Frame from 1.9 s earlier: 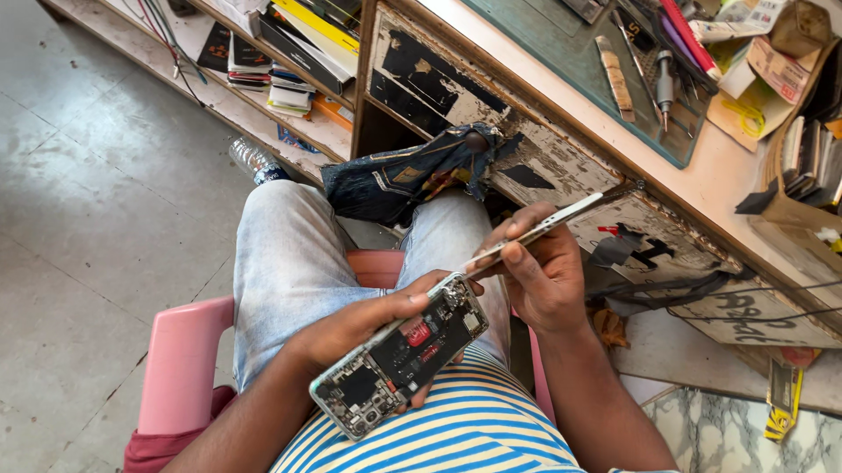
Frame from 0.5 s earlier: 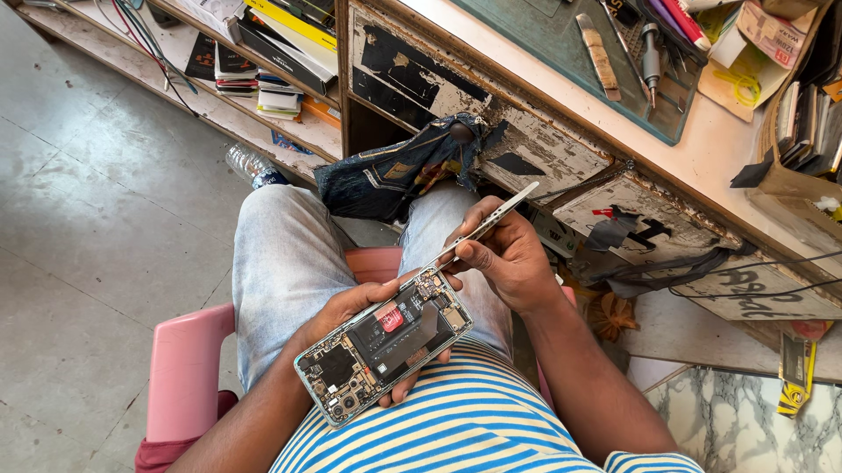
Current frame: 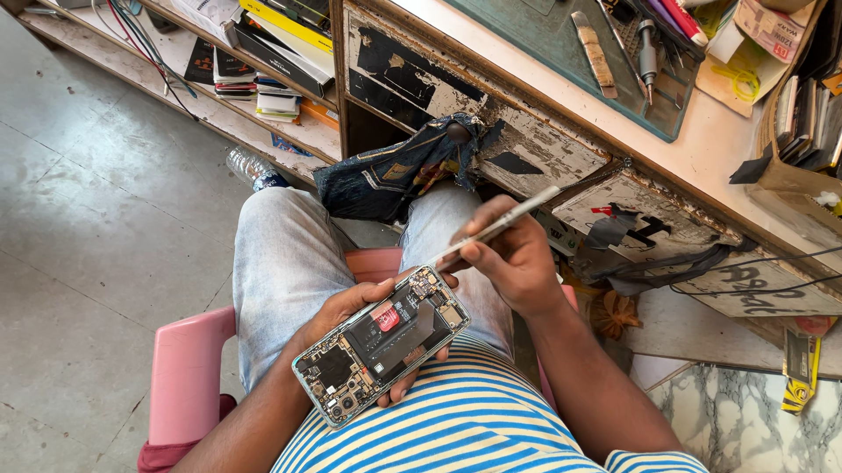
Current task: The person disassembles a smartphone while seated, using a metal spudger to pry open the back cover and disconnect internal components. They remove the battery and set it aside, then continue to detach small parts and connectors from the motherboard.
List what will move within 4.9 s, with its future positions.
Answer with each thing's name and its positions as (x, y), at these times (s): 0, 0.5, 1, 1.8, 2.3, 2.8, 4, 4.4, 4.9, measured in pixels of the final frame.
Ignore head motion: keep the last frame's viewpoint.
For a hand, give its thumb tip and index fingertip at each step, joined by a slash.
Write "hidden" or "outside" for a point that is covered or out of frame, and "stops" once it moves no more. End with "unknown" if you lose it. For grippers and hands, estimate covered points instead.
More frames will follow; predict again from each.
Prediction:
opened smartphone: (380, 346) (379, 346) (379, 347) (381, 352) (383, 353) (386, 345) (381, 344) (377, 338) (387, 323)
metal tweezers: (500, 225) (503, 246) (506, 254) (511, 253) (517, 247) (476, 250) (535, 252) (495, 262) (516, 237)
left hand: (390, 279)/(449, 341) (387, 281)/(438, 350) (385, 279)/(439, 351) (386, 286)/(443, 351) (387, 287)/(444, 307) (399, 282)/(443, 269) (387, 285)/(444, 281) (370, 294)/(428, 321) (379, 278)/(444, 285)
right hand: (473, 251)/(476, 235) (467, 269)/(478, 251) (471, 275)/(481, 257) (476, 273)/(485, 259) (489, 264)/(495, 251) (464, 259)/(450, 265) (469, 272)/(450, 263) (456, 290)/(440, 286) (475, 249)/(457, 237)

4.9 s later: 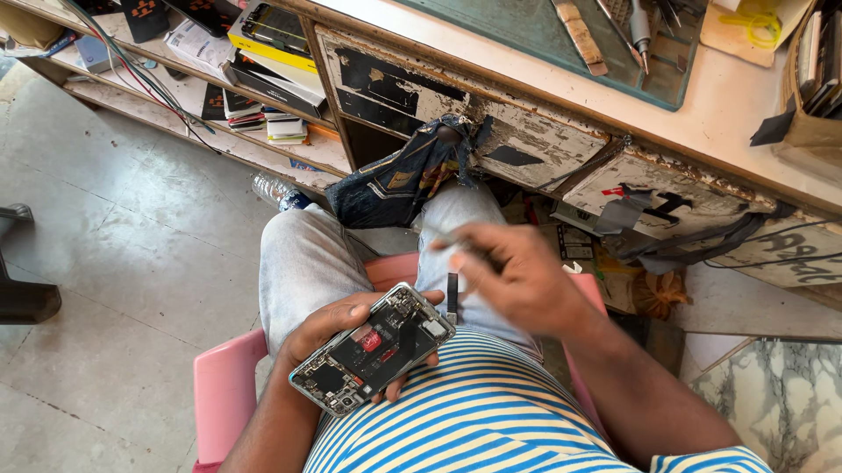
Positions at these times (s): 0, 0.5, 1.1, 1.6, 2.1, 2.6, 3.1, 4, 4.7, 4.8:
opened smartphone: (372, 348) (361, 333) (359, 313) (367, 318) (381, 324) (375, 322) (378, 322) (334, 286) (368, 340) (374, 350)
metal tweezers: (476, 252) (688, 55) (674, 90) stops
braided charging cable: (583, 168) (583, 168) (583, 168) (583, 168) (563, 197) (556, 234) (634, 241) (442, 265) (579, 307) (562, 308)
left hand: (355, 307)/(433, 300) (346, 278)/(398, 257) (347, 286)/(375, 237) (356, 296)/(391, 273) (368, 300)/(395, 292) (360, 291)/(389, 288) (372, 291)/(394, 290) (303, 240)/(350, 231) (385, 305)/(414, 299) (392, 319)/(413, 326)
right hand: (455, 261)/(437, 251) (679, 89)/(699, 45) (537, 237)/(550, 216) (483, 194)/(497, 189) (481, 244)/(474, 239) (500, 279)/(480, 296) (687, 264)/(630, 266) (566, 288)/(565, 280) (595, 265)/(610, 257) (565, 271)/(579, 255)

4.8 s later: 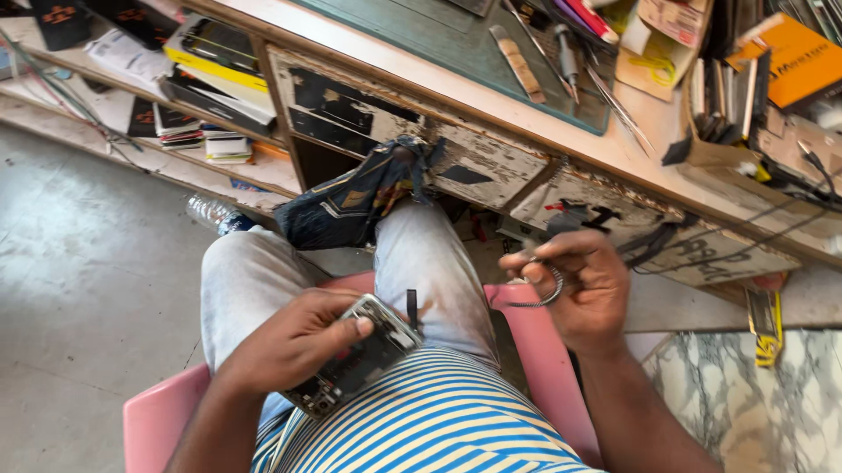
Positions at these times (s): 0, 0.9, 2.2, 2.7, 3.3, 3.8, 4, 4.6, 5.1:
opened smartphone: (353, 355) (372, 381) (371, 380) (367, 375) (377, 374) (367, 377) stops
braided charging cable: (533, 304) (457, 341) (453, 268) (468, 324) (464, 269) (468, 266) (469, 261) stops
left hand: (371, 323)/(390, 329) (388, 360)/(387, 370) (393, 353)/(390, 365) (395, 351)/(387, 360) (405, 354)/(385, 357) (401, 347)/(383, 360) (404, 348)/(384, 361) (404, 346)/(382, 361) (406, 352)/(391, 357)
right hand: (534, 268)/(546, 253) (440, 321)/(421, 317) (468, 332)/(434, 317) (473, 320)/(440, 299) (438, 336)/(436, 322) (437, 329)/(427, 322) (433, 330)/(427, 329) (431, 333)/(427, 330) (432, 333)/(436, 334)

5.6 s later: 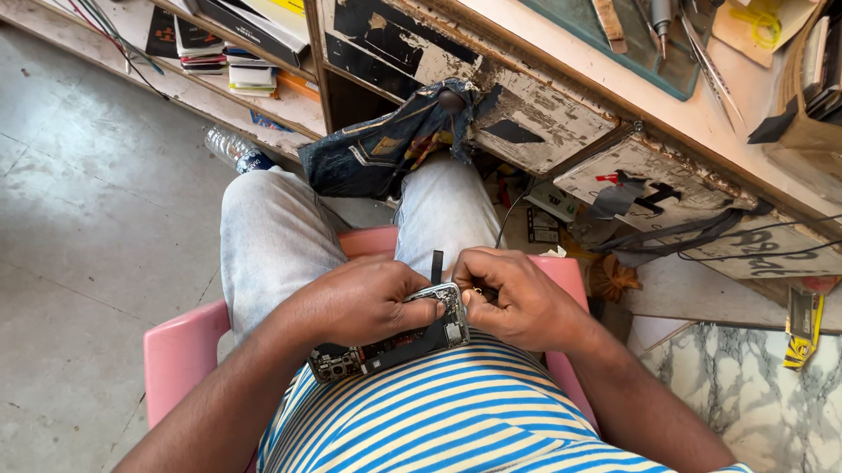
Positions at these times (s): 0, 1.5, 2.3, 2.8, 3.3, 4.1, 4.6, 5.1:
opened smartphone: (392, 336) (393, 326) (380, 308) (365, 288) (363, 290) (373, 274) (381, 292) (385, 304)
metal tweezers: (712, 72) (712, 72) (712, 72) (712, 72) (712, 72) (712, 72) (686, 85) (497, 194)
braided charging cable: (503, 226) (522, 266) (558, 102) (549, 113) (624, 275) hidden hidden hidden
small metal charging port: hidden (487, 232) outside outside stops
left hand: (437, 311)/(414, 317) (414, 302)/(398, 319) (385, 281)/(395, 298) (379, 249)/(398, 256) (378, 250)/(410, 237) (377, 226)/(403, 190) (393, 260)/(433, 217) (401, 266)/(435, 232)
right hand: (464, 303)/(466, 296) (494, 239)/(490, 232) outside outside (640, 232)/(614, 190) (709, 65)/(726, 36) (651, 114)/(673, 88) (461, 217)/(482, 186)

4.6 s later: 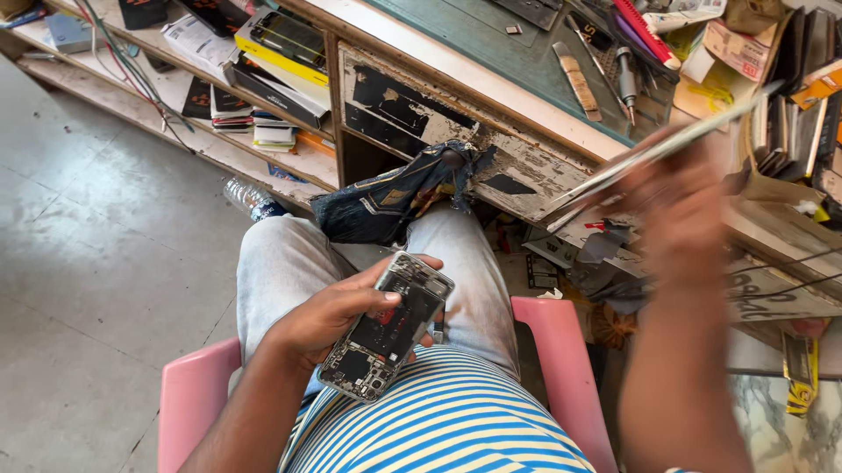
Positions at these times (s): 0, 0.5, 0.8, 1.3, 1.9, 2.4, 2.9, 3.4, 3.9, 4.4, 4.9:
metal tweezers: (658, 151) (494, 240) (490, 267) (490, 259) (491, 248) (478, 265) (465, 282) (493, 313) (501, 344) (488, 356) (490, 353)
left hand: (399, 297)/(436, 259) (407, 303)/(438, 273) (410, 303)/(437, 270) (409, 303)/(434, 274) (409, 299)/(437, 273) (415, 304)/(443, 281) (421, 305)/(443, 283) (417, 309)/(447, 281) (417, 305)/(448, 277) (415, 304)/(447, 278) (404, 291)/(426, 293)
right hand: (629, 175)/(646, 154) (462, 260)/(481, 233) (452, 277)/(473, 258) (457, 273)/(478, 253) (463, 263)/(480, 241) (463, 273)/(454, 272) (433, 303)/(434, 286) (449, 311)/(449, 301) (458, 322)/(456, 312) (456, 325)/(453, 314) (459, 317)/(460, 310)

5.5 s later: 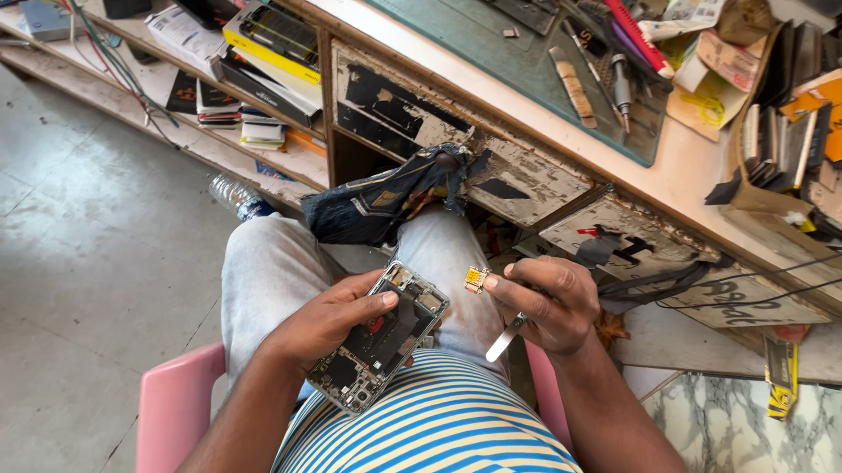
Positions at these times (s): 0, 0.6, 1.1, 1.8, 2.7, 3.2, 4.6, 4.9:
metal tweezers: (512, 330) (483, 361) (481, 357) (532, 251) (588, 86) (594, 134) (520, 236) (518, 245)
small circuit board with yellow patch: (476, 279) (451, 305) (450, 302) (499, 204) (527, 82) (527, 140) (465, 252) (464, 262)
left hand: (395, 297)/(415, 297) (400, 298)/(420, 298) (396, 298)/(415, 295) (400, 296)/(420, 298) (393, 296)/(415, 298) (397, 295)/(417, 300) (405, 300)/(421, 306) (420, 312)/(433, 309)
right hand: (481, 289)/(489, 282) (466, 313)/(461, 312) (460, 313)/(454, 312) (510, 213)/(517, 211) (535, 91)/(541, 71) (534, 150)/(534, 119) (474, 249)/(474, 246) (476, 261)/(475, 253)

